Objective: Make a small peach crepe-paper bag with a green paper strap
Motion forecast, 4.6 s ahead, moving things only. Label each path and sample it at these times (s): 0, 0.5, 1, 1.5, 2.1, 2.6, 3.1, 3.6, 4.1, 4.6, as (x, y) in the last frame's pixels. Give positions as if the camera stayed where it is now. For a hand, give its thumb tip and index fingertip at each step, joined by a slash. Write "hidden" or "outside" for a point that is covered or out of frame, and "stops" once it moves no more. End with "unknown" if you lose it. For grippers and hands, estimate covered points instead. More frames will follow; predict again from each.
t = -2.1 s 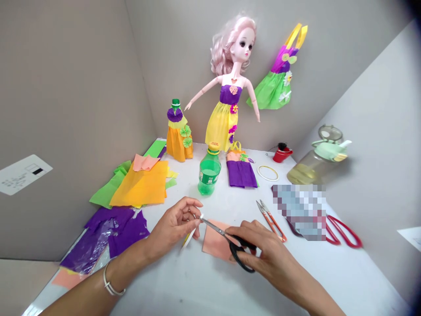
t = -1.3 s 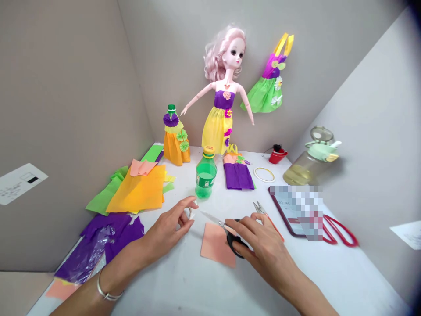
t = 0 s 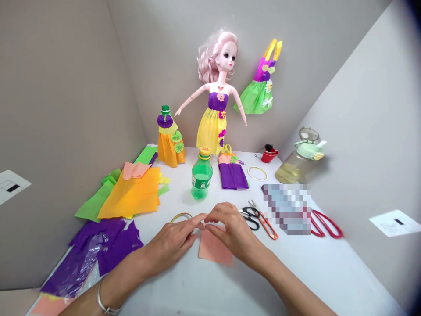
small white piece of tape: (203, 224) hidden hidden hidden hidden hidden hidden (215, 229) stops
left hand: (192, 234)/(207, 214) (190, 229)/(198, 215) (204, 239)/(216, 236) (206, 240)/(217, 236) (208, 238)/(216, 230) (207, 237)/(215, 232) (207, 237)/(214, 232) (205, 236)/(215, 231) (180, 237)/(180, 235) (173, 233)/(176, 236)
right hand: (209, 225)/(204, 226) (225, 225)/(223, 230) (223, 226)/(220, 231) (223, 227)/(220, 233) (222, 227)/(219, 233) (222, 224)/(220, 232) (223, 227)/(222, 227) (224, 226)/(223, 231) (250, 219)/(245, 216) (253, 223)/(244, 216)

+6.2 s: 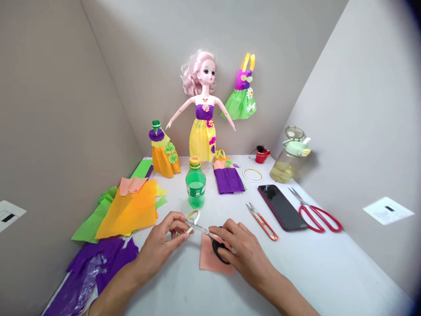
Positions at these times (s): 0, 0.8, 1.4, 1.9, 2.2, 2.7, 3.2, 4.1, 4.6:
black-handled scissors: (212, 236) (208, 239) (222, 232) (233, 226) (239, 222) stops
thin roll of white double-sided tape: (191, 220) (181, 224) (177, 222) stops
left hand: (188, 232)/(185, 223) (183, 232)/(190, 235) (183, 226)/(184, 225) (204, 248)/(202, 248) (206, 247)/(208, 250) (209, 255)/(216, 246) (204, 256)/(214, 254) (207, 260)/(214, 254) (206, 259)/(213, 252)
right hand: (228, 243)/(210, 232) (219, 242)/(207, 234) unknown

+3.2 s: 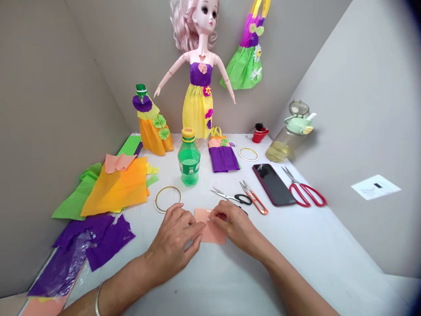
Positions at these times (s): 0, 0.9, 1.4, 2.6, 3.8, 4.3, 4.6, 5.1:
black-handled scissors: (232, 198) (232, 198) (232, 198) (231, 199) (224, 200) (208, 218) (225, 210) (215, 212)
thin roll of white double-sided tape: (168, 199) (168, 199) (168, 199) (169, 199) (160, 217) (191, 224) (196, 226) (192, 228)
left hand: (196, 230)/(206, 228) (199, 233)/(206, 228) (198, 232)/(205, 226) (162, 211)/(171, 207) (154, 204)/(160, 201) (179, 217)/(180, 221) (181, 221)/(182, 216) (181, 214)/(186, 217)
right hand: (215, 216)/(212, 222) (213, 220)/(211, 226) (213, 219)/(212, 225) (241, 205)/(234, 203) (227, 208)/(218, 193) (204, 236)/(203, 220) (212, 222)/(214, 206) (208, 227)/(209, 212)

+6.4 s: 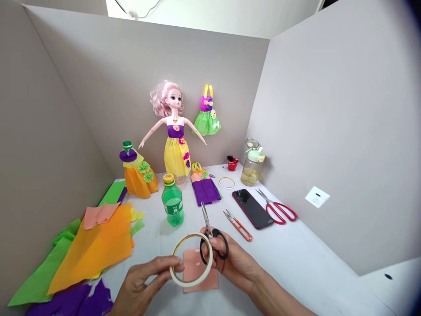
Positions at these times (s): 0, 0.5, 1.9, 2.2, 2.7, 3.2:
black-handled scissors: (210, 232) (203, 242) (192, 257) (191, 259) (195, 251) (192, 257)
thin roll of white double-sided tape: (191, 260) (161, 239) (172, 251) (171, 248) (168, 247) (170, 250)
left hand: (172, 271)/(177, 265) (163, 261)/(159, 263) (172, 265)/(166, 228) (171, 262)/(165, 229) (169, 260)/(162, 227) (172, 264)/(166, 230)
right hand: (208, 238)/(201, 234) (197, 254)/(197, 243) (207, 267)/(189, 251) (206, 265)/(187, 253) (208, 258)/(192, 244) (205, 256)/(189, 252)

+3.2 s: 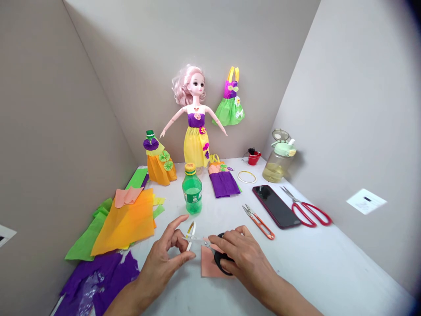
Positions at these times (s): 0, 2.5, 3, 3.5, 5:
black-handled scissors: (212, 246) hidden (210, 242) (209, 247) (237, 217)
thin roll of white double-sided tape: (191, 236) hidden (177, 236) (179, 238) (176, 233)

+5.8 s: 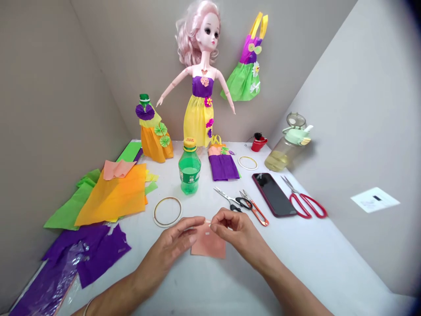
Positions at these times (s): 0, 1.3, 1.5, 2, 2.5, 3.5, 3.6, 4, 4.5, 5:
folded peach crepe-paper square: (209, 240) (209, 240) (209, 240) (209, 240) (209, 240) (207, 234) (207, 231) (202, 234) (198, 233) (197, 231)
small white piece of tape: (209, 224) hidden hidden (204, 254) (204, 254) hidden hidden hidden (191, 231) hidden
left hand: (196, 235)/(203, 219) (191, 260)/(198, 268) (187, 261)/(200, 263) (190, 262)/(199, 267) (189, 263)/(200, 266) (193, 245)/(201, 249) (191, 236)/(195, 238) (186, 230)/(187, 238) (181, 228)/(186, 237) (179, 225)/(187, 228)
right hand: (212, 224)/(213, 231) (211, 248)/(215, 258) (211, 248)/(213, 257) (211, 248)/(212, 257) (210, 249)/(214, 258) (221, 230)/(227, 239) (227, 220)/(227, 226) (223, 223)/(216, 216) (217, 230)/(210, 216) (219, 232)/(210, 215)

